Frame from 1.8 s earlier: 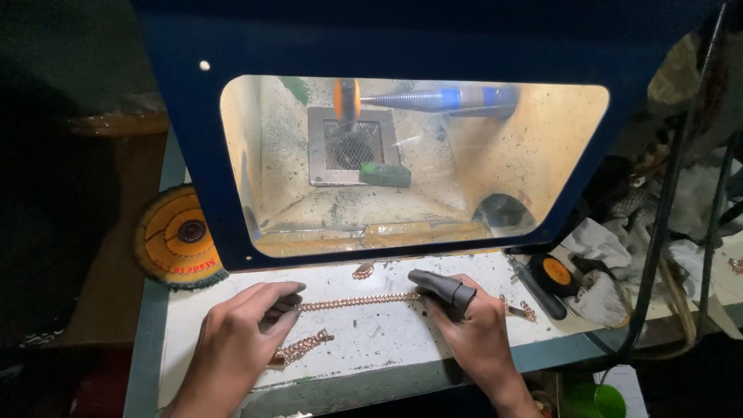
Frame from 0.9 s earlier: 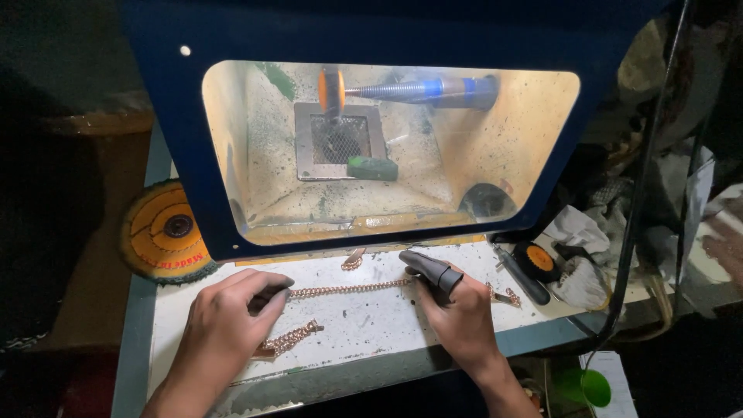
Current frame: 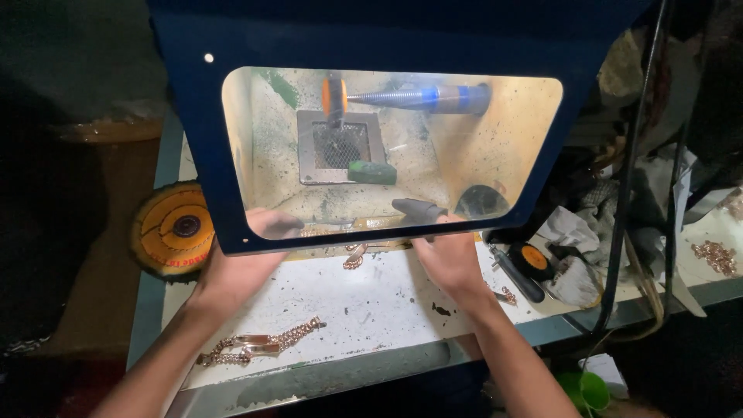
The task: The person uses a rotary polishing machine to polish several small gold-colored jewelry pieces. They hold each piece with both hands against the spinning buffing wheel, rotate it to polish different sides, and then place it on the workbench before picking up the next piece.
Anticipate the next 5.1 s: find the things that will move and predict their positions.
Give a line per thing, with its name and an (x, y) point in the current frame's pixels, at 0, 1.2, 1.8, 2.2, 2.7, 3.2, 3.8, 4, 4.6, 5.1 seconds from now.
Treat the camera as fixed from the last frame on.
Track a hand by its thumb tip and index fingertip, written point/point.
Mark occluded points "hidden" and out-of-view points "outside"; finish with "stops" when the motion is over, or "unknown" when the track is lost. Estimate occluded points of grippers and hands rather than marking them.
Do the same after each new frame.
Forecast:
gold chain bracelet: (348, 226) (345, 249) (339, 244) (313, 227) (330, 228) (331, 226) (340, 224) (326, 236) (333, 224) (339, 215)
gold bracelet with nameplate: (354, 258) (354, 258) (354, 258) (349, 289) (361, 301) stops
green polishing compound bar: (371, 173) (371, 173) (371, 173) (371, 173) (371, 173) (358, 171) (340, 158) (338, 157) (340, 150) (354, 161)
left hand: (298, 238)/(301, 225) (282, 244)/(287, 257) (289, 245)/(289, 251) (293, 248)/(290, 250) (297, 249)/(291, 245) (299, 241)/(290, 232) (316, 217)/(322, 210) (318, 211)/(322, 204) (324, 200)/(322, 193) (320, 180)/(323, 176)
right hand: (407, 228)/(413, 225) (417, 252)/(422, 260) (398, 259)/(405, 258) (364, 319)/(342, 295) (373, 239)/(364, 217) (371, 182)/(371, 175) (332, 146)/(358, 103) (330, 148)/(356, 104) (323, 148)/(347, 114) (367, 173)/(373, 161)

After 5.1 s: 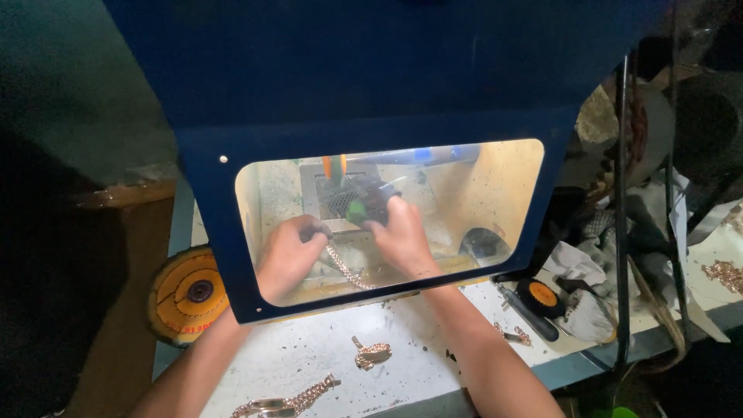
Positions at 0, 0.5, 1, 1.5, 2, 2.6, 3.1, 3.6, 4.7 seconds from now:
gold chain bracelet: (345, 267) (347, 255) (345, 215) (339, 197) stops
left hand: (325, 236)/(328, 230) (325, 216)/(320, 198) (329, 189)/(331, 186) stops
right hand: (370, 223)/(374, 211) (325, 228)/(320, 223) (332, 197)/(333, 210) (331, 190)/(333, 212) (329, 192)/(326, 212) (333, 194)/(326, 216) (335, 195)/(326, 214) (332, 194)/(326, 216) (331, 196)/(319, 201)

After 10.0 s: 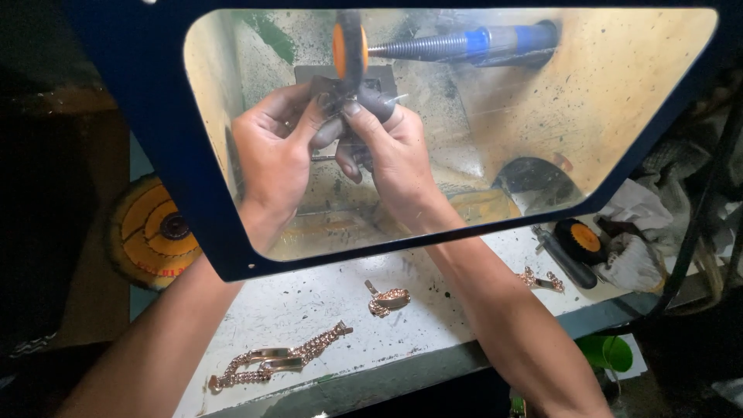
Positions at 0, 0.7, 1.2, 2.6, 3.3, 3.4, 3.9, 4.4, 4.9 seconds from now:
gold chain bracelet: (352, 100) (353, 101) (357, 101) (339, 132) (326, 122) (325, 120) (323, 121) stops
green polishing compound bar: hidden hidden hidden hidden (373, 157) (371, 163) (378, 149) (348, 129) (360, 128)
left hand: (333, 91)/(331, 82) (334, 99)/(331, 82) (334, 95)/(333, 80) (314, 109)/(325, 99) (323, 103)/(320, 82) (316, 113)/(317, 82) (309, 129)/(310, 81) (324, 126)/(313, 77) (323, 136)/(313, 88)
right hand: (345, 97)/(325, 126) (347, 106)/(324, 112) (346, 107)/(325, 125) (328, 156)/(323, 173) (370, 140)/(392, 142) (369, 162)/(380, 155) (397, 160)/(398, 145) (337, 121)/(365, 103) (347, 128)/(366, 100)

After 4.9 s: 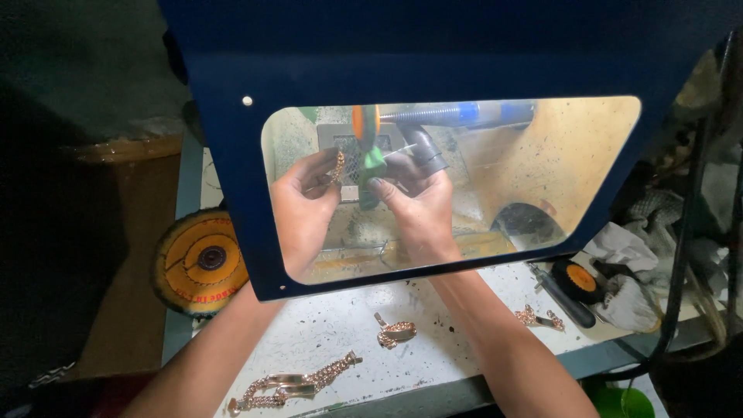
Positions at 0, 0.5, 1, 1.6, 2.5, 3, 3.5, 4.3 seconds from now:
gold chain bracelet: (338, 167) (362, 189) (354, 196) (364, 161) (366, 159) (365, 159) (366, 158) (370, 162)
green polishing compound bar: (371, 176) (381, 201) (382, 205) hidden hidden hidden hidden hidden
left hand: (341, 182)/(334, 145) (357, 205)/(348, 170) (346, 193)/(345, 163) (353, 155)/(349, 142) (355, 150)/(360, 137) (352, 149)/(358, 139) (354, 147)/(358, 137) (363, 151)/(368, 146)
right hand: (361, 177)/(377, 155) (362, 202)/(366, 134) (367, 190)/(360, 169) (361, 166)/(354, 177) (363, 159)/(353, 180) (360, 159)/(350, 178) (359, 158)/(348, 171) (362, 160)/(352, 183)

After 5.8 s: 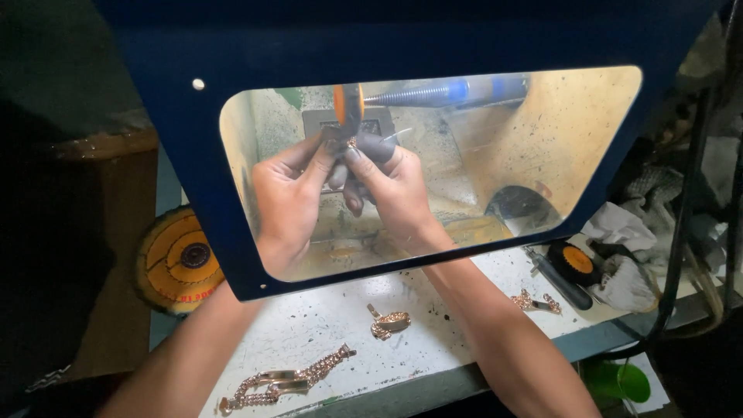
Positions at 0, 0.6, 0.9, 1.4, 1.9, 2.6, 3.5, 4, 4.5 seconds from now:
left hand: (344, 134)/(348, 122) (348, 133)/(354, 125) (349, 134)/(349, 121) (339, 136)/(337, 123) (340, 138)/(339, 122) (340, 134)/(341, 123) (336, 137)/(338, 122) (339, 141)/(339, 125) (345, 162)/(342, 142)
right hand: (346, 149)/(331, 153) (348, 151)/(332, 152) (343, 156)/(330, 156) (344, 139)/(331, 164) (344, 142)/(337, 164) (341, 134)/(357, 174) (341, 135)/(352, 170) (346, 141)/(348, 172) (347, 155)/(355, 188)

